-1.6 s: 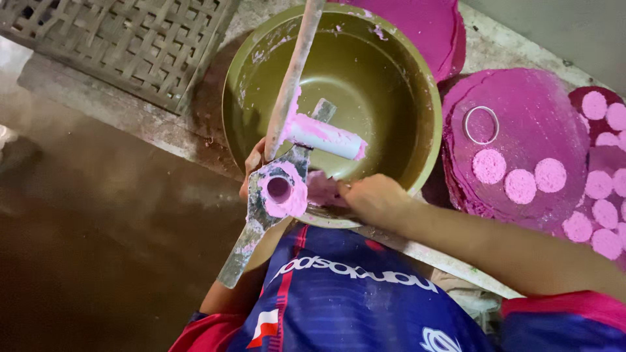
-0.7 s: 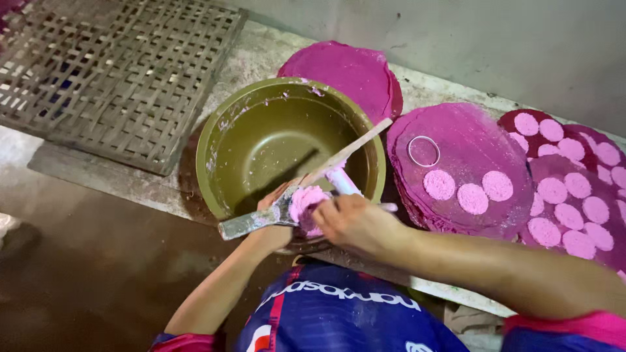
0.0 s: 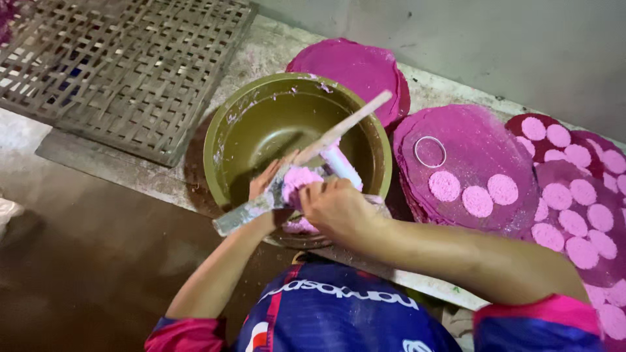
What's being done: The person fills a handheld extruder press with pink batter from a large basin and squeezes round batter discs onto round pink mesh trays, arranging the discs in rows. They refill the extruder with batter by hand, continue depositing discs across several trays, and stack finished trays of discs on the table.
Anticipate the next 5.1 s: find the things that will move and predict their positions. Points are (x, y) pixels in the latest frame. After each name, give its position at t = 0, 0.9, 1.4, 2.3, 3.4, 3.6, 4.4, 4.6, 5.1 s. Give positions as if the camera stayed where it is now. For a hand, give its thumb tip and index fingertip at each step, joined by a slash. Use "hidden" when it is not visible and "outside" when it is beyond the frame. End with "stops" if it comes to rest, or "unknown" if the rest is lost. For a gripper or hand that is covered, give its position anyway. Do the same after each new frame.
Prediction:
metal batter extruder press: (295, 179) (273, 174) (258, 165) (242, 134) (407, 274) (452, 258) (551, 251) (545, 254) (552, 278)
batter-coated metal spatula: (328, 197) (331, 177) (324, 180) (301, 191) (324, 224) stops
white ring mold: (429, 152) (429, 152) (429, 152) (429, 152) (429, 152) (429, 152) (429, 152) (429, 152) (433, 203)
stack of round pink mesh trays: (466, 171) (466, 171) (466, 171) (466, 171) (466, 171) (466, 171) (447, 187) (463, 189) (464, 190)
left hand: (298, 184)/(295, 154) (279, 175)/(273, 154) (273, 166)/(274, 161) (258, 136)/(234, 112) (414, 274)/(401, 265) (442, 271)/(448, 252) (391, 194)/(387, 196) (412, 228)/(388, 194) (421, 229)/(430, 210)
right hand: (322, 200)/(322, 191) (363, 186)/(361, 181) (364, 199)/(360, 189) (321, 205)/(314, 193) (441, 299)/(440, 282) (509, 313)/(520, 218) (536, 309)/(511, 266) (531, 311)/(503, 267) (537, 331)/(510, 283)

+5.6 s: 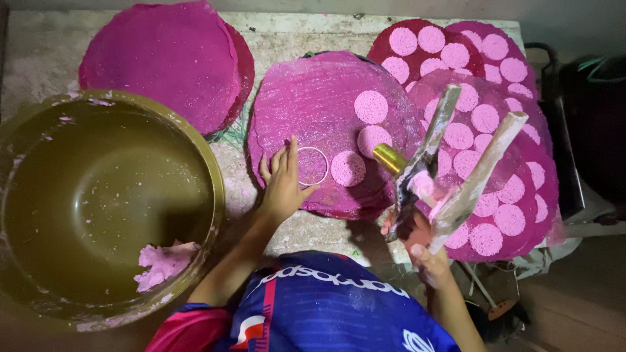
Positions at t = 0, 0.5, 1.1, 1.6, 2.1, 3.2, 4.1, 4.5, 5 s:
metal batter extruder press: (426, 189) (373, 176) (357, 170) (328, 161) (323, 149) (342, 140) (456, 161) (393, 149) (339, 126)
white ring mold: (309, 166) (306, 166) (306, 166) (306, 166) (306, 166) (306, 166) (332, 133) stops
left hand: (320, 188)/(290, 136) (247, 103)/(236, 85) (281, 129)/(288, 111) (243, 117)/(254, 117) (241, 91)/(254, 97) (277, 105)/(286, 102) (338, 153)/(326, 103) (332, 106)/(344, 90) (247, 73)/(273, 86)
right hand: (416, 252)/(401, 209) (396, 236)/(370, 207) (405, 174)/(389, 201) (357, 165)/(362, 202) (349, 160)/(354, 177) (378, 164)/(364, 171) (489, 200)/(444, 173) (425, 171)/(402, 187) (362, 132)/(369, 152)

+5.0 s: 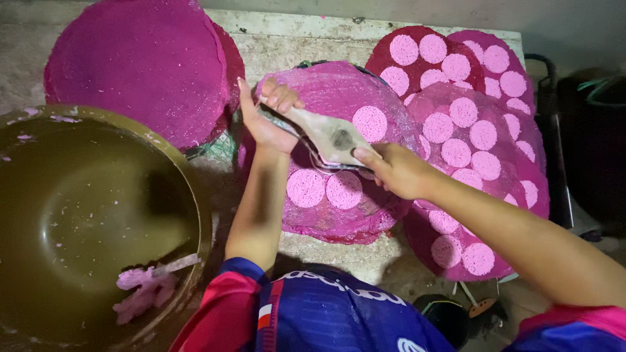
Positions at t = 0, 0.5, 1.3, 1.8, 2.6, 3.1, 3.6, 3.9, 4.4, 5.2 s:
metal batter extruder press: (335, 143) (345, 132) (343, 129) (373, 128) (442, 175) (438, 178) (284, 321) outside (133, 313) (113, 242)
white ring mold: (328, 157) (328, 157) (328, 157) (328, 157) (323, 151) (282, 116) (277, 110) stops
left hand: (237, 82)/(265, 98) (264, 76)/(279, 93) (267, 72)/(278, 86) (322, 135)/(326, 129) (315, 169)/(326, 122) (293, 140)/(273, 78) (307, 304)/(319, 291) outside/(258, 343) (107, 350)/(160, 307) (138, 275)/(157, 252)
right hand: (360, 152)/(365, 169) (366, 145)/(381, 147) (363, 137)/(371, 148) (403, 153)/(383, 156) (456, 207)/(421, 208) (445, 210)/(416, 207) (342, 337)/(351, 279) outside (262, 241)/(235, 247) (341, 178)/(336, 166)

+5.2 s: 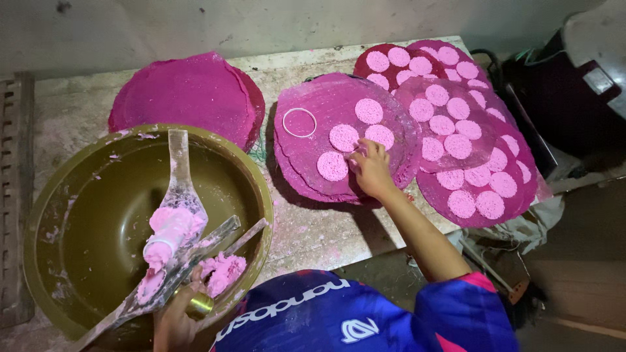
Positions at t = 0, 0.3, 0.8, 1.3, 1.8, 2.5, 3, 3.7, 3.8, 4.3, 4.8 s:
metal batter extruder press: (166, 259) (163, 254) (147, 260) (128, 288) (145, 268) (168, 241) (153, 236) (148, 222) (167, 221) (139, 226) (80, 217)
batter-coated metal spatula: (232, 248) (232, 248) (232, 248) (221, 240) (225, 247) (221, 229) (163, 235) (166, 232) (168, 234) (161, 235) (162, 238)
left hand: (193, 285)/(204, 267) (201, 279)/(210, 264) (170, 285)/(167, 268) (153, 279)/(140, 279) (154, 250)/(122, 252) (184, 241)/(140, 222) (178, 241)/(173, 234) (156, 233)/(128, 206) (159, 230)/(135, 201) (146, 228)/(109, 205) (112, 217)/(43, 204)
right hand: (352, 165)/(346, 157) (347, 155)/(340, 142) (308, 137)/(313, 130) (247, 233)/(240, 223) (261, 240)/(254, 236) (278, 200)/(267, 200) (248, 216)/(203, 202) (198, 231)/(193, 219) (195, 240)/(184, 226) (191, 237)/(179, 223) (203, 239)/(184, 226)

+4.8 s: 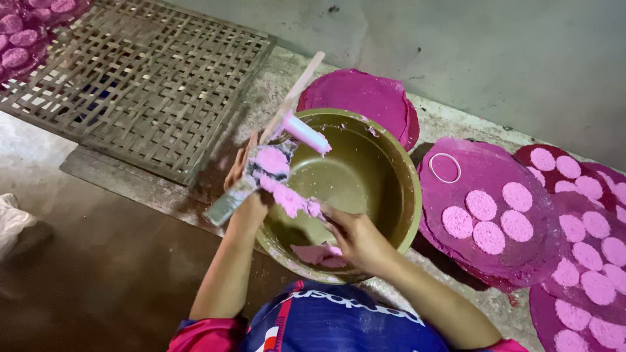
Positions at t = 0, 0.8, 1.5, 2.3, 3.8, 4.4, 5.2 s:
metal batter extruder press: (268, 156) (297, 173) (376, 307) (523, 299) (555, 298) (461, 282) (470, 233)
batter-coated metal spatula: (311, 206) (296, 197) stops
white ring mold: (445, 168) (445, 168) (445, 168) (445, 168) (436, 226) (448, 239) (448, 239)
large olive-green basin: (333, 195) (333, 195) (333, 195) (303, 200) (272, 186) stops
left hand: (282, 169)/(258, 135) (292, 205)/(293, 180) (379, 303)/(380, 272) (366, 249)/(384, 218) (423, 248)/(425, 195) (429, 183)/(479, 191) (416, 178)/(422, 179)
right hand: (328, 226)/(322, 207) (344, 229)/(338, 214) (408, 343)/(398, 325) outside/(500, 316) (533, 340)/(518, 305) (517, 316)/(473, 323) (500, 247)/(503, 296)

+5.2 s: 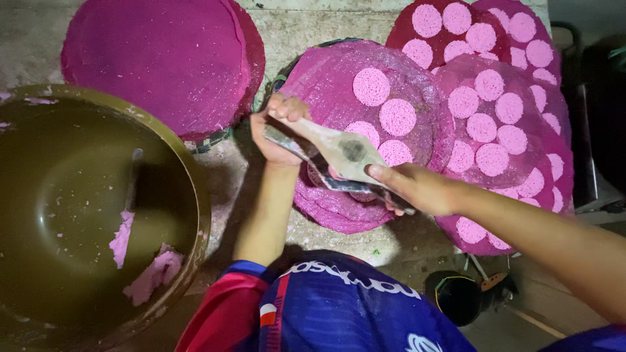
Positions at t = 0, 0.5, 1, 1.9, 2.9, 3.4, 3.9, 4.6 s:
metal batter extruder press: (344, 158) (339, 148) (348, 142) (425, 146) (318, 118) (316, 115) (300, 118) (293, 104)
white ring mold: (325, 172) (325, 172) (325, 172) (326, 166) (294, 137) stops
left hand: (265, 111)/(271, 110) (253, 87)/(268, 94) (268, 90)/(282, 94) (327, 190)/(321, 134) (209, 66)/(239, 80) (222, 75)/(242, 91) (201, 73)/(224, 88) (190, 60)/(220, 65)
right hand: (374, 168)/(392, 210) (364, 163)/(368, 179) (375, 157)/(385, 181) (454, 191)/(419, 157) (351, 126)/(368, 155) (338, 122)/(362, 135) (325, 124)/(333, 135) (321, 113)/(326, 118)

